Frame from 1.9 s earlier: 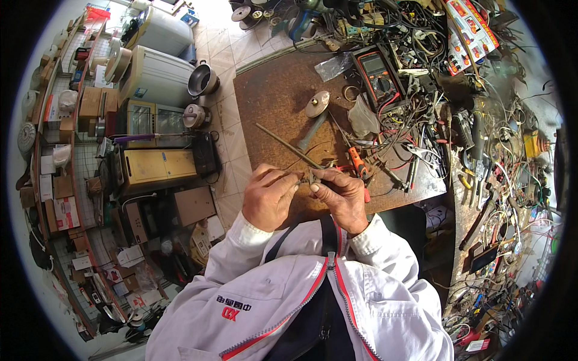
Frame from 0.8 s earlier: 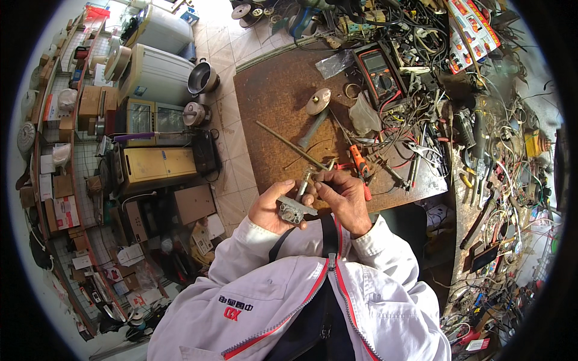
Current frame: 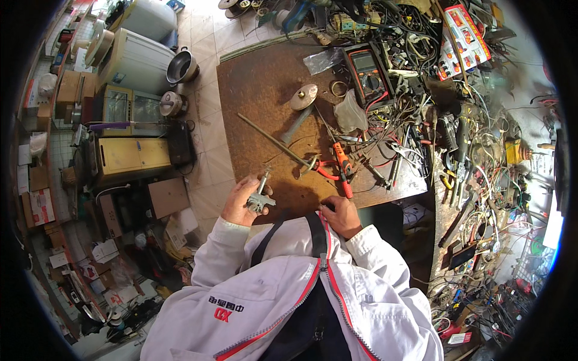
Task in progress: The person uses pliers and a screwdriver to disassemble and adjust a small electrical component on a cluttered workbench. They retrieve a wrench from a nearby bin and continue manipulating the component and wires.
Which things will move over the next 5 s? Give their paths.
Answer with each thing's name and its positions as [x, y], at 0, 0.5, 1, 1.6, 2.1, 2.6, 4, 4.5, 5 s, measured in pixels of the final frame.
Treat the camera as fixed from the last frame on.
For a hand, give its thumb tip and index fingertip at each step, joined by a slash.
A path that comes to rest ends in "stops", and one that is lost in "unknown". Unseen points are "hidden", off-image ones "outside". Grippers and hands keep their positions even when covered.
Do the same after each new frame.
grey metal valve body with stem: [260, 199] [265, 203] [258, 192] [262, 186] [258, 181] [264, 192] [271, 202] [273, 204] [274, 206]
red-handled needle-nose pliers: [322, 168] [322, 168] [314, 171] [322, 174] [321, 161] [316, 180] [304, 194] [307, 196] [308, 199]
left hand: [250, 181]/[263, 179] [261, 189]/[268, 185] [267, 193]/[264, 176] [264, 186]/[267, 169] [269, 180]/[265, 162] [261, 177]/[268, 166] [270, 190]/[274, 178] [274, 194]/[277, 182] [275, 195]/[277, 181]
right hand: [322, 207]/[325, 204] [328, 177]/[330, 161] [319, 175]/[326, 165] [330, 181]/[331, 176] [324, 169]/[322, 161] [319, 191]/[309, 187] [309, 203]/[308, 189] stops

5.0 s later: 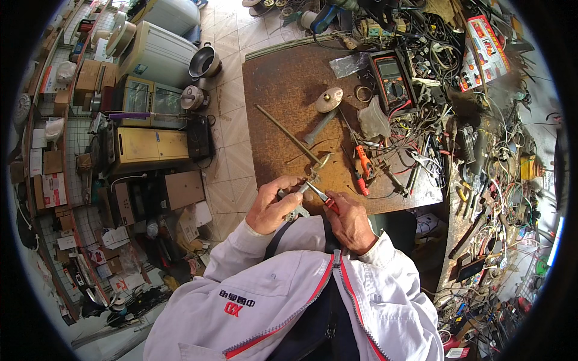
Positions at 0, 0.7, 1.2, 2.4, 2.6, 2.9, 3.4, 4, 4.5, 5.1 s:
grey metal valve body with stem: [295, 206] [296, 209] [303, 212] [301, 214] [296, 215] [303, 203] [306, 203] [307, 196] [307, 195] [297, 191]
red-handled needle-nose pliers: [329, 201] [331, 208] [335, 213] [335, 222] [334, 221] [341, 212] [343, 209] [344, 206] [342, 203] [358, 171]
left hand: [297, 195]/[300, 182] [291, 194]/[301, 180] [316, 224]/[311, 188] [302, 206]/[310, 207] [297, 200]/[307, 204] [306, 218]/[291, 178] [288, 188]/[317, 212] [290, 178]/[318, 196] [291, 177]/[314, 189] [283, 174]/[305, 183]
right hand: [329, 210]/[328, 194] [330, 212]/[336, 207] [329, 219]/[335, 217] [331, 227]/[333, 220] [331, 224]/[335, 218] [335, 217]/[342, 217] [337, 213]/[344, 214] [338, 211]/[346, 212] [337, 209]/[343, 209] [356, 179]/[368, 168]

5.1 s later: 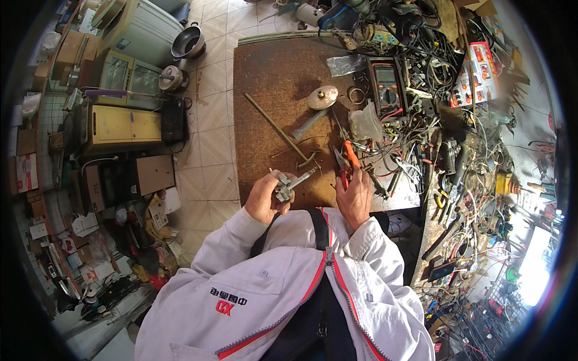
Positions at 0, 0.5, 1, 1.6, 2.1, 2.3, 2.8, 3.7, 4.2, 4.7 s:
grey metal valve body with stem: [284, 188] [289, 190] [292, 186] [295, 186] [299, 188] [295, 191] [295, 192] [298, 185] [294, 190] [291, 186]
small metal nozzle fitting: hidden [319, 184] [321, 182] [326, 184] [326, 189] [323, 192] [324, 190] [326, 188] [323, 187] [335, 179]
left hand: [272, 170]/[292, 180] [276, 170]/[294, 177] [284, 176]/[292, 178] [292, 200]/[292, 173] [295, 200]/[296, 175] [288, 184]/[292, 180] [290, 182]/[297, 181] [293, 180]/[296, 184] [286, 177]/[296, 192] [296, 185]/[294, 178]
right hand: [341, 179]/[354, 169] [326, 179]/[320, 183] [326, 179]/[321, 183] [327, 184]/[322, 185] [329, 188]/[325, 192] [323, 192]/[321, 194] [325, 190]/[323, 191] [327, 186]/[323, 191] [326, 185]/[322, 190] [338, 176]/[334, 177]

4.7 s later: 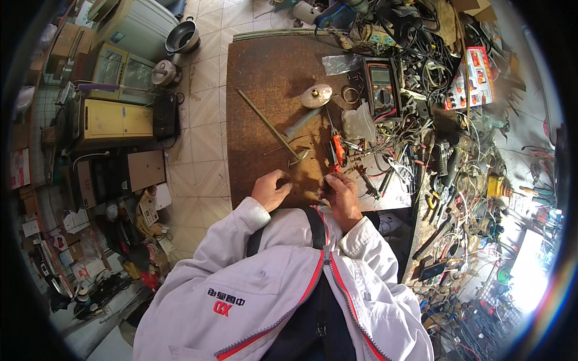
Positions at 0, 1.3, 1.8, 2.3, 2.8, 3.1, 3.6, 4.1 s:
grey metal valve body with stem: [283, 184] [318, 167] [315, 150] stops
small metal nozzle fitting: [327, 178] [307, 165] [334, 187] [329, 187] [327, 190] [328, 190] [330, 190] hidden
left hand: [287, 183]/[286, 176] [304, 167]/[304, 160] [327, 187]/[329, 182] [322, 188]/[324, 182] [322, 190]/[323, 188] [322, 191]/[323, 188] [326, 191]/[327, 185] [374, 183]/[374, 180]
right hand: [330, 175]/[326, 176] [323, 178]/[331, 168] [335, 194]/[337, 182] [331, 195]/[332, 186] [330, 194]/[330, 190] [330, 195]/[330, 194] [333, 193]/[331, 190] [460, 237]/[459, 235]

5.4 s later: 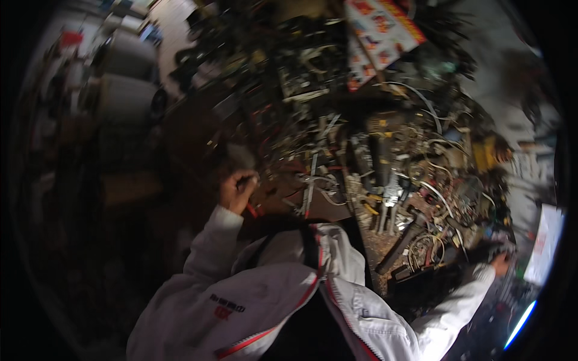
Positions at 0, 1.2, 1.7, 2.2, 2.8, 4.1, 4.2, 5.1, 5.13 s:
grey metal valve body with stem: [227, 192] [227, 192] [227, 192] [227, 192] [227, 192] [231, 191] [230, 189] [194, 170] [193, 170]
red-handled needle-nose pliers: hidden [253, 204] [243, 209] [249, 228] [272, 219] [268, 260] [266, 265] [274, 260] [275, 258]
small metal nozzle fitting: hidden hidden [227, 193] [222, 218] hidden hidden hidden hidden hidden
left hand: [250, 186]/[250, 181] [218, 201]/[215, 195] [225, 202]/[229, 194] [229, 224]/[232, 214] [208, 213]/[220, 194] [230, 196]/[227, 181] [228, 194]/[226, 183] [193, 173]/[187, 168] [196, 174]/[190, 169]
right hand: [499, 236]/[501, 240] [259, 215]/[267, 214] [255, 224]/[260, 219] [259, 240]/[266, 234] [271, 230]/[278, 230] [286, 273]/[281, 279] [282, 278]/[279, 281] [271, 273]/[279, 249] [272, 273]/[279, 249]

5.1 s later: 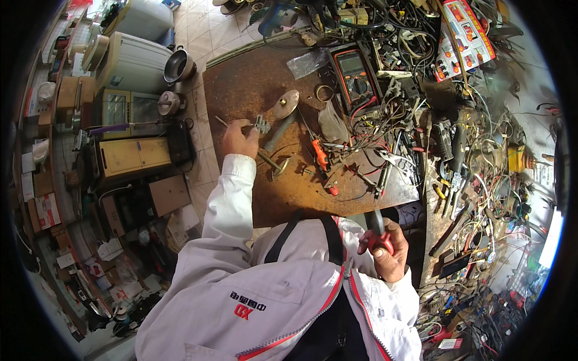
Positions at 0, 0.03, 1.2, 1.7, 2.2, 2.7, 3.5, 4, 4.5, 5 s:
red-handled needle-nose pliers: [381, 236] [384, 235] [383, 220] [402, 207] [437, 140] [431, 129] [344, 137] [339, 186] [324, 206] [327, 205]
metal valve with long copper tubes: hidden hidden [371, 143] [379, 132] [391, 140] [394, 129] [304, 141] [289, 170] [293, 169] [305, 173]
left hand: [254, 130]/[247, 123] [258, 132]/[252, 124] [342, 167]/[336, 156] [358, 170]/[357, 160] [340, 216]/[343, 204] [295, 225]/[301, 213] [266, 179]/[288, 109] [261, 161]/[285, 149] [273, 155]/[294, 150] [302, 159]/[298, 164]
right hand: [376, 252]/[376, 226] [377, 252]/[375, 226] [378, 233]/[371, 224] [398, 215]/[392, 212] [430, 143]/[428, 141] [420, 134]/[423, 124] [323, 155]/[326, 136] [327, 198]/[315, 192] [316, 219]/[318, 209] [321, 217]/[323, 205]

